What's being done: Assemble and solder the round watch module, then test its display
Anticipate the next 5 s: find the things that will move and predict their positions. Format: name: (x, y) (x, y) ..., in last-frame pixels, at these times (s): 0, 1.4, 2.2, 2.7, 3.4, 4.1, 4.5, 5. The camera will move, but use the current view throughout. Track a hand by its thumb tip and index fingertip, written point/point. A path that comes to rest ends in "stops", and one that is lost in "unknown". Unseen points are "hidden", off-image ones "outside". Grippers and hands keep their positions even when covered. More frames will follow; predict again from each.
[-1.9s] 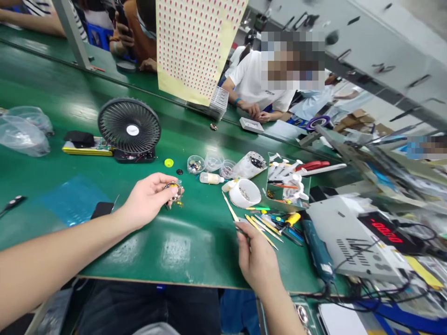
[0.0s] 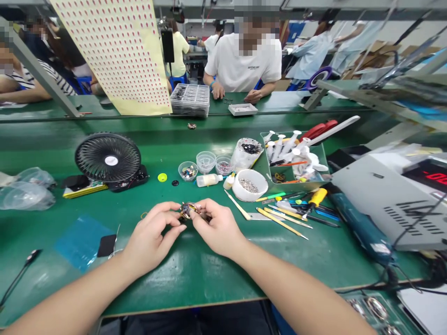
round metal watch module: (186, 211) (179, 222) (181, 224) (166, 212) (162, 204) stops
black tweezers: (203, 215) (194, 220) (197, 227) (214, 217) (196, 197) (193, 197) (199, 197) (192, 199)
left hand: (179, 225)/(179, 229) (182, 216)/(183, 214) (180, 220)/(178, 217) (170, 207)/(167, 206) (169, 200)/(161, 185) (169, 201)/(166, 188) (170, 201)/(167, 191) (169, 200)/(166, 192)
right hand: (191, 213)/(190, 214) (175, 222)/(182, 223) (178, 228)/(177, 227) (193, 213)/(199, 223) (183, 205)/(194, 196) (180, 204)/(193, 199) (185, 201)/(199, 197) (179, 205)/(192, 201)

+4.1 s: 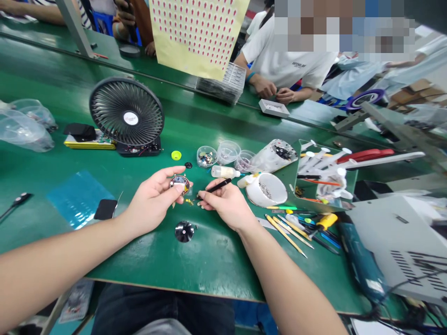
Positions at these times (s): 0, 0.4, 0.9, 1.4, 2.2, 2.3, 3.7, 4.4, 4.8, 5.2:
round metal watch module: (180, 184) (182, 187) (181, 186) (188, 199) (190, 204) (190, 205) (188, 207) stops
black tweezers: (215, 188) (224, 191) (215, 190) (241, 193) (229, 196) (229, 197) (229, 198) stops
small yellow component: (189, 201) (189, 201) (189, 201) (204, 194) (192, 199) (192, 200) (191, 201) (191, 202) stops
left hand: (189, 185)/(184, 169) (190, 185)/(184, 173) (189, 184)/(184, 173) (195, 200)/(193, 185) (195, 207)/(197, 192) (195, 207)/(197, 192) (193, 201)/(194, 195) (194, 201)/(192, 196) (193, 203)/(190, 197) (195, 205)/(189, 199)
right hand: (196, 191)/(207, 188) (204, 189)/(216, 188) (195, 192)/(207, 191) (227, 188)/(233, 189) (213, 193)/(221, 195) (213, 193)/(221, 195) (211, 195)/(220, 197) stops

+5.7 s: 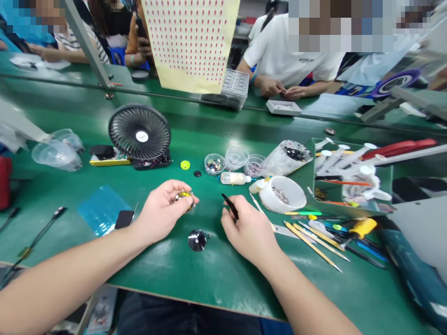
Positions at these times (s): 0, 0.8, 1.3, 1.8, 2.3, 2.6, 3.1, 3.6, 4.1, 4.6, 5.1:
round metal watch module: (185, 199) (205, 224) (194, 196) (193, 195) (197, 204) (199, 208) (198, 210) (203, 210) (201, 214) (201, 217) (200, 219)
round black watch display: (197, 240) (197, 240) (196, 239) (207, 224) (217, 210) (220, 212) (221, 218) (220, 217) (219, 216) (218, 219) (216, 225)
black tweezers: (230, 207) (227, 198) stops
small yellow component: (184, 195) (190, 192) (194, 191) (192, 190) (195, 198) (198, 203) (200, 204) (202, 204) (201, 212) (201, 214) hidden
left hand: (199, 197)/(188, 189) (194, 219)/(204, 211) (196, 200)/(192, 189) (200, 198)/(190, 186) (205, 206)/(195, 192) (206, 213)/(202, 196) (207, 225)/(205, 214) (208, 222)/(205, 222) (203, 221)/(206, 207) (199, 219)/(206, 209) (198, 222)/(208, 213)
right hand: (227, 208)/(225, 205) (217, 224)/(209, 221) (200, 244)/(198, 228) (209, 232)/(199, 227) (223, 208)/(223, 198) (210, 217)/(216, 205) (208, 218)/(216, 212) (210, 219)/(217, 212) (206, 216)/(215, 211) (205, 219)/(213, 214) (207, 223)/(214, 223)

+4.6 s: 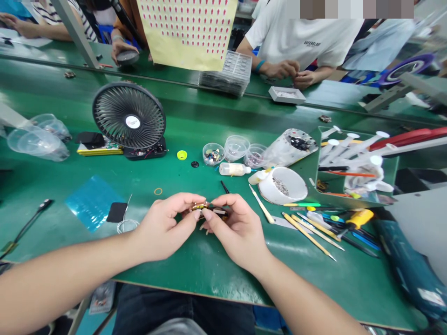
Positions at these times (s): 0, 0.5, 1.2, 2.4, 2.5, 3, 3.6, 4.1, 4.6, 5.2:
round metal watch module: (198, 209) (197, 212) (198, 213) (197, 209) (196, 211) (194, 218) (196, 210) (199, 215) (207, 197) (213, 201)
round black watch display: (217, 211) (215, 216) (215, 218) (205, 212) (200, 206) (200, 216) (197, 209) (200, 214) (207, 197) (219, 203)
left hand: (197, 211)/(204, 201) (195, 214)/(206, 205) (196, 216)/(205, 208) (205, 202)/(202, 195) (200, 194)/(202, 193) (205, 225)/(213, 204) (200, 212)/(202, 195) (205, 219)/(204, 196) (182, 187)/(178, 159) (118, 204)/(113, 206)
right hand: (203, 212)/(212, 207) (205, 215)/(212, 215) (203, 215)/(212, 217) (211, 217)/(200, 210) (210, 215)/(199, 205) (210, 205)/(196, 197) (211, 200)/(192, 203) (212, 207)/(193, 207) (218, 192)/(204, 190) (226, 194)/(206, 195)

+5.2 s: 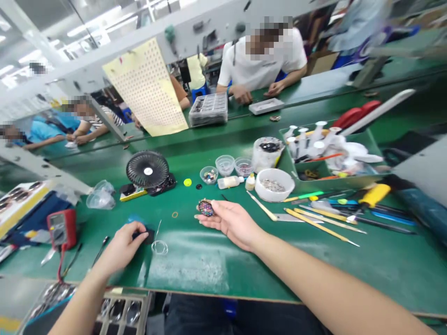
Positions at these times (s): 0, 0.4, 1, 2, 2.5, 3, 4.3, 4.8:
round metal watch module: (205, 209) (208, 222) (211, 215) (209, 222) (208, 220) (203, 222) (208, 221) (206, 226)
round black watch display: (205, 208) (209, 217) (211, 214) (211, 225) (208, 221) (202, 222) (207, 221) (205, 227)
black square pad: (146, 236) (196, 209) (204, 216) (202, 225) (202, 226) (197, 226) hidden hidden
left hand: (147, 231)/(144, 235) (187, 206)/(186, 209) (200, 215)/(198, 216) (211, 230)/(206, 206) (214, 234)/(206, 202) (210, 229)/(206, 202) unknown
right hand: (209, 202)/(202, 207) (213, 209)/(201, 208) (214, 207)/(205, 208) (214, 204)/(207, 217) (211, 206)/(206, 218) (209, 214)/(198, 216) (215, 216)/(204, 224) (214, 220)/(208, 224)

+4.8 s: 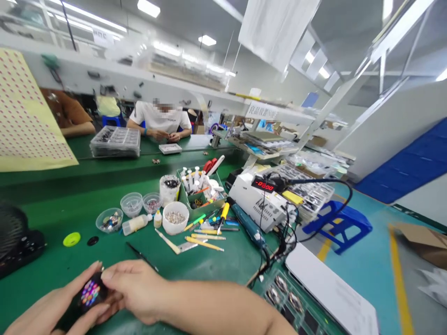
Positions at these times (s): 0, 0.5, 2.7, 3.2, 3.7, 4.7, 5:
round metal watch module: (92, 291) (93, 289) (97, 289) (106, 261) (106, 280) (98, 293) (95, 301)
round black watch display: (90, 293) (91, 291) (95, 292) (104, 262) (101, 283) (94, 298) (89, 308)
small yellow rubber band: (19, 314) (19, 314) (19, 314) (19, 314) (39, 307) (83, 293) (86, 297)
right hand: (104, 276)/(98, 285) (81, 297)/(82, 298) (81, 300)/(97, 298) (94, 266)/(99, 263) (86, 292)/(89, 285) (77, 312)/(81, 299) (61, 327)/(77, 306)

